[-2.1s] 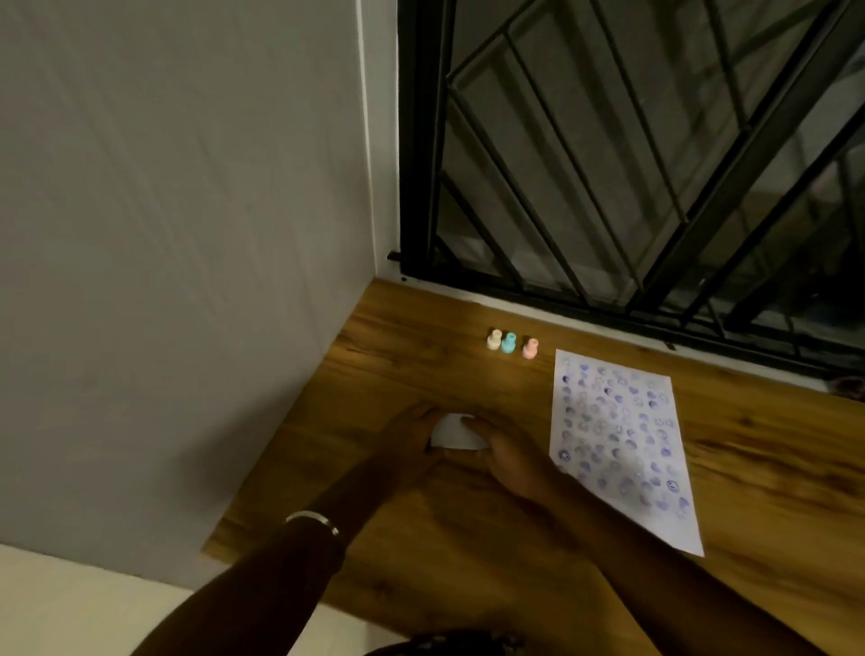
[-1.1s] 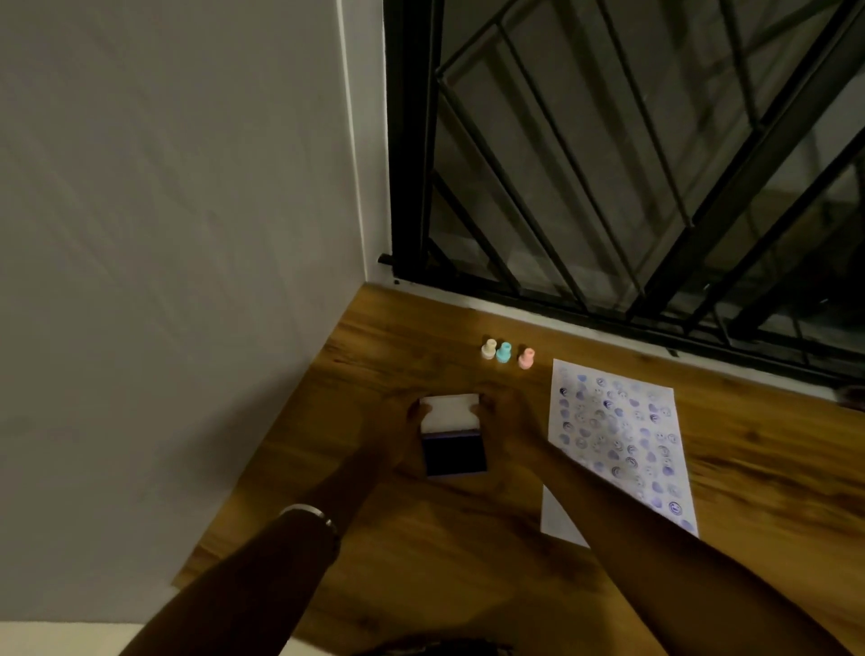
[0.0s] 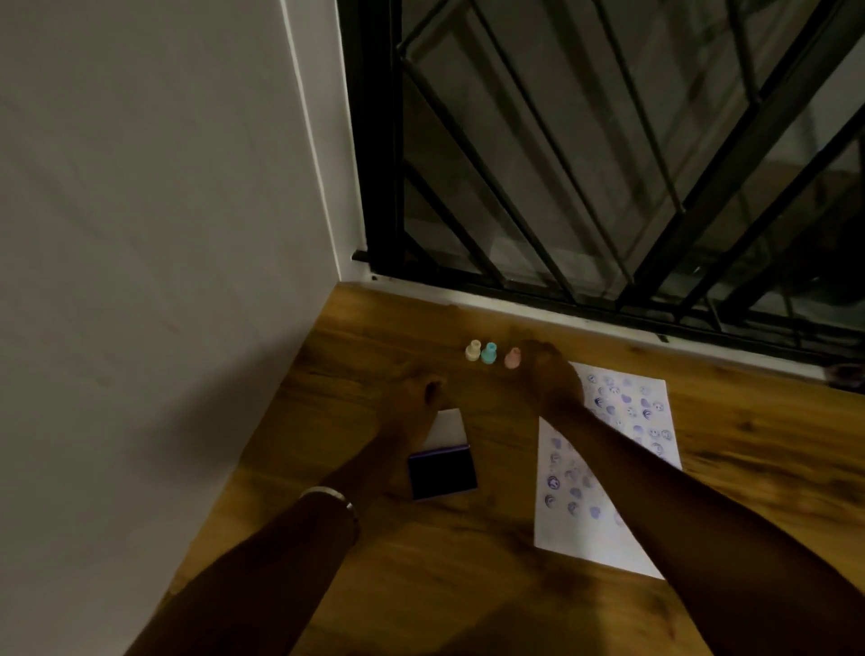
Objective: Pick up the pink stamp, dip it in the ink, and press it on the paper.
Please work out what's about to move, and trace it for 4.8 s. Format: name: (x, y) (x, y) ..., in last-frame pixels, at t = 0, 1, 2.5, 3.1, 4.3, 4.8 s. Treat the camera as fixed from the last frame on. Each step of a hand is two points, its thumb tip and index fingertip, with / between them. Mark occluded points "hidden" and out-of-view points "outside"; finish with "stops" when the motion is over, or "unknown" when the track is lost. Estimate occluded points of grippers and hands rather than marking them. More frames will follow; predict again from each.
pink stamp: (512, 358) (453, 435) (493, 468) (553, 512) (557, 494) (500, 457)
left hand: (441, 381)/(443, 377) (456, 433)/(460, 429) (438, 470)/(441, 467) (557, 554)/(538, 496) (524, 501)/(522, 500) (481, 428)/(507, 443)
right hand: (518, 361)/(522, 347) (446, 434)/(448, 440) (491, 466)/(487, 463) (549, 511)/(550, 501) (551, 492)/(551, 494) (493, 460)/(493, 455)

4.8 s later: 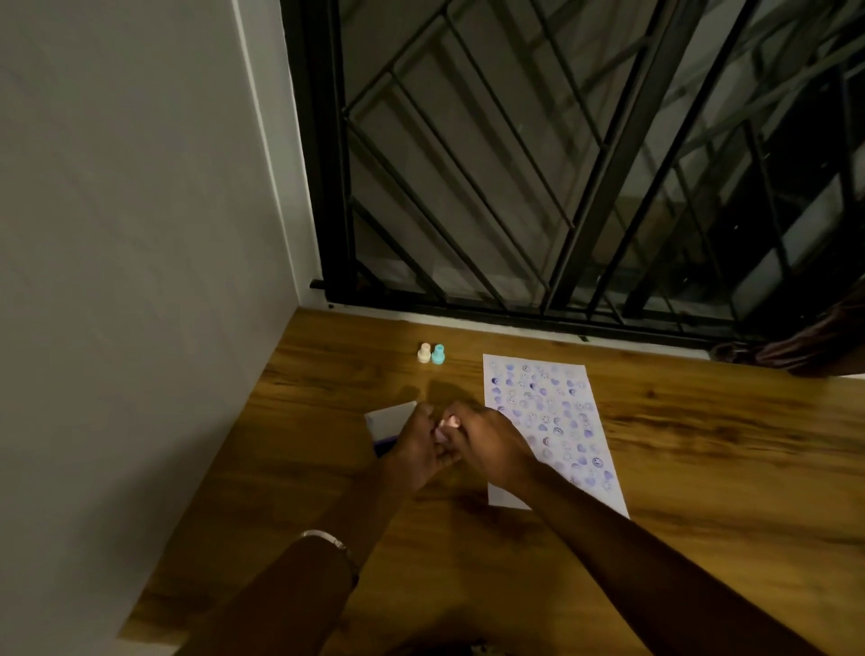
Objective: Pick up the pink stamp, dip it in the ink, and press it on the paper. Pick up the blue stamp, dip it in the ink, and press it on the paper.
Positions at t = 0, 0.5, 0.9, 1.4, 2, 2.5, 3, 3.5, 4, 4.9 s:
pink stamp: (451, 423) (441, 415) (448, 396) (459, 359) stops
blue stamp: (438, 354) (438, 354) (438, 354) (438, 354) (438, 353) (423, 362) (412, 400) (403, 449) (403, 450) (539, 462)
blue stamp cap: hidden hidden hidden hidden hidden hidden (387, 409) (362, 423) (363, 423) hidden
left hand: (434, 405)/(458, 417) (432, 385)/(453, 398) (437, 363)/(454, 381) (412, 359)/(418, 372) (407, 359)/(406, 353) (415, 358)/(426, 364) (378, 392)/(395, 408) (358, 414)/(382, 411) (374, 414)/(383, 415) (522, 471)/(504, 443)
right hand: (445, 423)/(445, 421) (442, 412)/(432, 406) (446, 403)/(439, 393) (456, 362)/(455, 360) (440, 353)/(439, 341) (431, 359)/(428, 356) (405, 405)/(404, 403) (401, 450)/(398, 436) (396, 456)/(395, 434) (534, 460)/(535, 450)

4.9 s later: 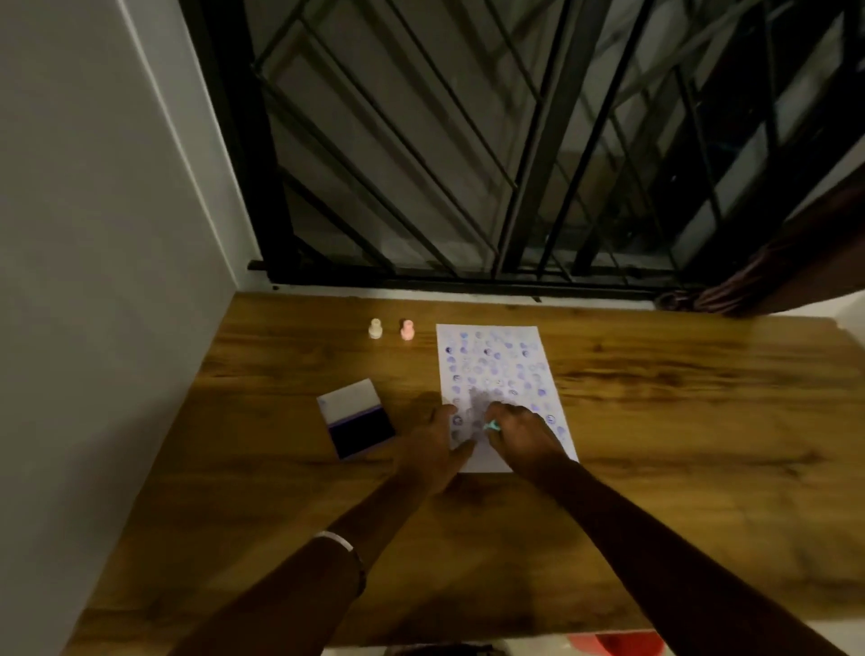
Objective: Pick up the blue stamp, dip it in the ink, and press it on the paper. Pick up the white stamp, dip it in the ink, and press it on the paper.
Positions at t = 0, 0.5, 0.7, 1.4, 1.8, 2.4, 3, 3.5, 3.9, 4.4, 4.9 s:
blue stamp: (492, 426) (481, 437) (474, 440) (479, 431) (453, 402) (408, 406) (407, 364) (395, 329) stops
white stamp: (376, 329) (376, 329) (376, 329) (376, 329) (376, 329) (376, 329) (376, 329) (374, 330) (374, 332) (372, 345) (365, 404)
left hand: (476, 437)/(458, 411) (487, 466)/(440, 414) (487, 465)/(442, 417) (473, 449)/(441, 416) (417, 383)/(440, 400) (397, 369)/(420, 386) (366, 354)/(367, 361) (373, 333)/(364, 324) (382, 332)/(370, 328) (378, 346)/(376, 344) (314, 394)/(315, 395)
right hand: (486, 425)/(488, 414) (476, 433)/(479, 427) (468, 437)/(471, 432) (470, 429)/(472, 422) (446, 405)/(446, 398) (409, 408)/(401, 399) (415, 371)/(398, 343) (394, 333)/(391, 315) (389, 332)/(388, 314) (370, 338)/(370, 342) (363, 401)/(357, 400)

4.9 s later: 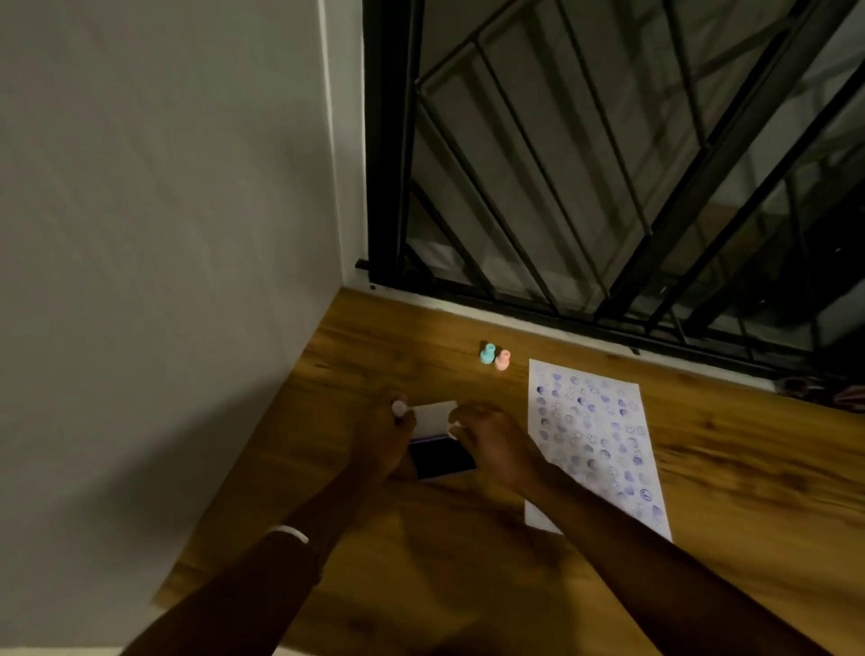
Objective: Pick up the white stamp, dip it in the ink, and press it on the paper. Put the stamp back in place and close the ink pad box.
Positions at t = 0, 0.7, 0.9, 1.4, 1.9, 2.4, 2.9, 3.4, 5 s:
white stamp: (454, 429) (453, 445) (490, 439) (594, 493) (579, 505) (598, 473) (522, 454) (485, 446) (517, 365)
white stamp cap: (399, 407) (397, 434) (426, 418) hidden hidden hidden (505, 459) hidden hidden
left hand: (407, 407)/(408, 408) (407, 431)/(404, 429) (431, 418)/(433, 419) (560, 502)/(547, 464) (559, 513)/(546, 464) (552, 487)/(539, 472) (502, 415)/(533, 440) (476, 404)/(481, 428) (422, 379)/(418, 377)
right hand: (456, 428)/(450, 424) (455, 445)/(449, 442) (489, 436)/(483, 433) (591, 490)/(588, 481) (578, 512)/(578, 501) (591, 468)/(592, 478) (520, 455)/(515, 458) (490, 446)/(481, 438) (511, 366)/(524, 349)

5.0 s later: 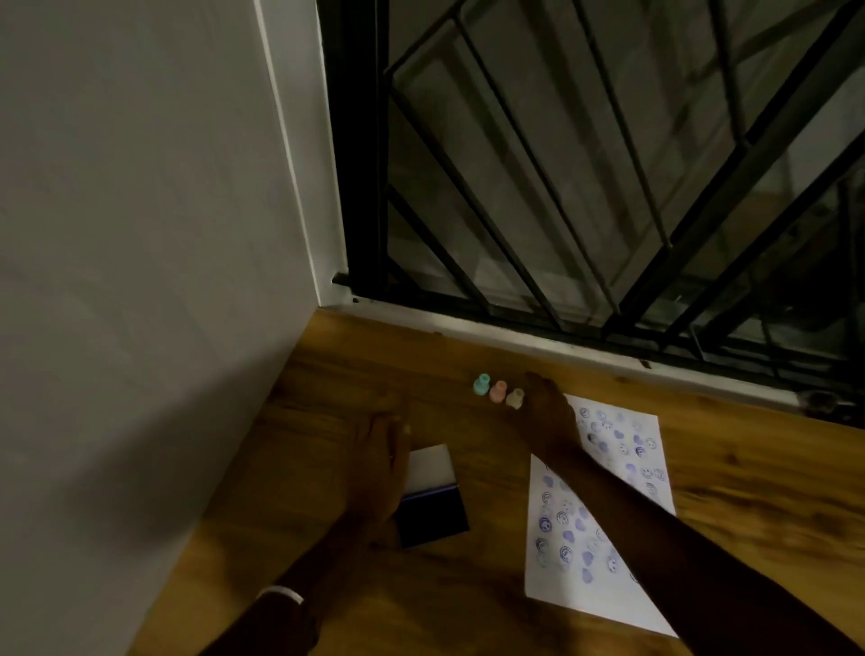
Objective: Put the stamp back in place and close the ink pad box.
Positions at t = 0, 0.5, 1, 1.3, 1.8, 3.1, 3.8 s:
ink pad box with white lid: (430, 495) (425, 495) (427, 493) (431, 514) (435, 520) (428, 510) (429, 395)
left hand: (405, 428)/(401, 422) (381, 459)/(377, 443) (380, 479)/(377, 466) (391, 494)/(407, 489) (402, 552)/(416, 541) (415, 573)/(423, 532) (434, 444)/(421, 399)
right hand: (508, 403)/(522, 381) (448, 452)/(443, 443) (452, 461)/(449, 434) (461, 481)/(453, 484) (467, 533)/(454, 517) (452, 564)/(444, 521) (426, 444)/(449, 393)

